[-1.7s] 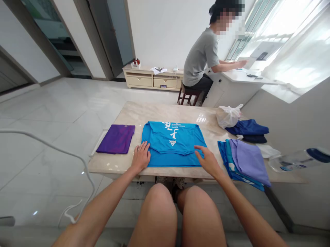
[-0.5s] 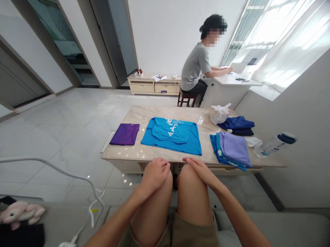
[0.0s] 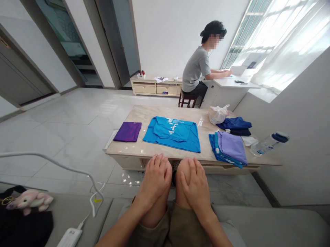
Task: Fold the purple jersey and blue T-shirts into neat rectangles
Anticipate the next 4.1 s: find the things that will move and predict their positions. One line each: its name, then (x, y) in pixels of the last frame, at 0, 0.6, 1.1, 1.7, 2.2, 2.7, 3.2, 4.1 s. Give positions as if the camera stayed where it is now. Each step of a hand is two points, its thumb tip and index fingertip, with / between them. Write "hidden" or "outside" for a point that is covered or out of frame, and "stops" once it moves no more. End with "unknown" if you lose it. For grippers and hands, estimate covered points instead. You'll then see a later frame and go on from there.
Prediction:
blue T-shirt with white print: (172, 134) (172, 134) (171, 133) (171, 133) (170, 132) (173, 138) (165, 141) (165, 139)
left hand: (167, 168)/(168, 158) (167, 167)/(169, 157) (164, 168)/(166, 158) (190, 154)/(186, 141) (189, 142)/(190, 144) (188, 149)/(186, 155) (148, 144)/(148, 143) (163, 130)/(159, 132)
right hand: (183, 172)/(188, 158) (183, 172)/(187, 158) (187, 139)/(188, 140) (192, 145)/(192, 147) (193, 138)/(190, 141) unknown

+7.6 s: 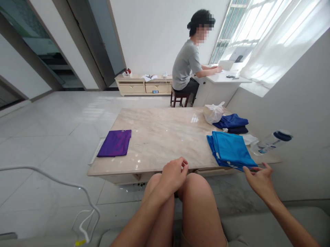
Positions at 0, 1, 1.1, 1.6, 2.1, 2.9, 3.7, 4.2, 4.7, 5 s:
purple jersey: (115, 143) (115, 143) (115, 143) (121, 143) (180, 142) (189, 149) (179, 147) (178, 144) (180, 143) (181, 147)
left hand: (186, 166)/(187, 166) (132, 148)/(130, 142) (130, 148)/(126, 142) (127, 147)/(129, 148) (172, 127)/(175, 128) (183, 146)/(180, 138) (170, 130)/(173, 131) (163, 128)/(167, 134) (185, 138)/(181, 137) (178, 136)/(175, 139)

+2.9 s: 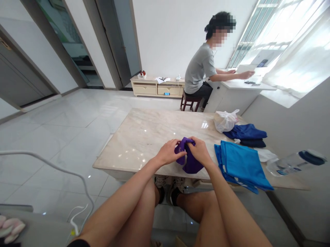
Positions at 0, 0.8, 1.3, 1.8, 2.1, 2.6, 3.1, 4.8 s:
purple jersey: (189, 156) (180, 153) (179, 149) (181, 149) (181, 153) (179, 160) (171, 168) (159, 200)
left hand: (185, 152)/(182, 143) (172, 134)/(175, 136) (166, 131)/(169, 137) (187, 144)/(184, 142) (181, 141)/(178, 144) (165, 140)/(164, 142) (119, 157)/(128, 151) (116, 178)/(119, 174)
right hand: (188, 141)/(185, 142) (185, 145)/(187, 148) (180, 142)/(182, 147) (186, 138)/(187, 145) (187, 136)/(190, 145) (193, 146)/(194, 146) unknown

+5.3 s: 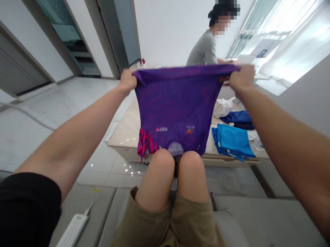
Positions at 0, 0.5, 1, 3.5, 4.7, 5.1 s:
purple jersey: (176, 108) (179, 95) (174, 117) (181, 67) (173, 126) (171, 123)
left hand: (146, 74)/(143, 77) (148, 97)/(148, 97) (148, 130)/(150, 130) (131, 59)/(137, 58) (146, 137)/(144, 138) (159, 133)/(157, 127)
right hand: (222, 77)/(218, 81) (217, 102)/(213, 99) (206, 126)/(201, 119) (231, 54)/(232, 52) (198, 136)/(196, 137) (182, 135)/(185, 130)

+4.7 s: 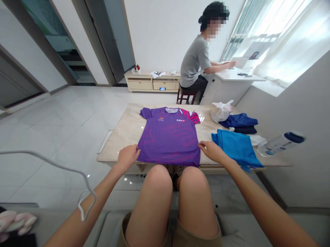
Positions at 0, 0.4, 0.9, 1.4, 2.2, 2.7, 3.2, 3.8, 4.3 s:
purple jersey: (170, 136) (168, 132) (168, 117) (169, 127) (169, 136) (170, 143) (171, 147) (168, 149) (168, 150)
left hand: (140, 150)/(138, 151) (155, 143)/(153, 136) (158, 119)/(156, 115) (156, 139)/(153, 132) (153, 133)/(149, 127) (150, 151)/(146, 144) (144, 143)/(143, 137) (137, 138)/(132, 137) (138, 141)/(137, 136)
right hand: (198, 146)/(196, 147) (180, 144)/(183, 137) (178, 120)/(181, 116) (181, 139)/(184, 134) (184, 134)/(187, 128) (186, 150)/(189, 143) (196, 140)/(195, 139) (202, 136)/(203, 136) (201, 135)/(203, 137)

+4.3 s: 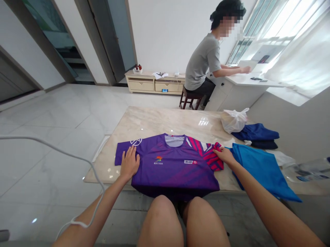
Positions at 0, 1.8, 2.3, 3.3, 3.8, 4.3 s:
right hand: (212, 149)/(215, 151) (229, 152)/(234, 157) (224, 152)/(227, 150) (217, 152)/(221, 148) (220, 151)/(223, 152) (220, 149)/(224, 152)

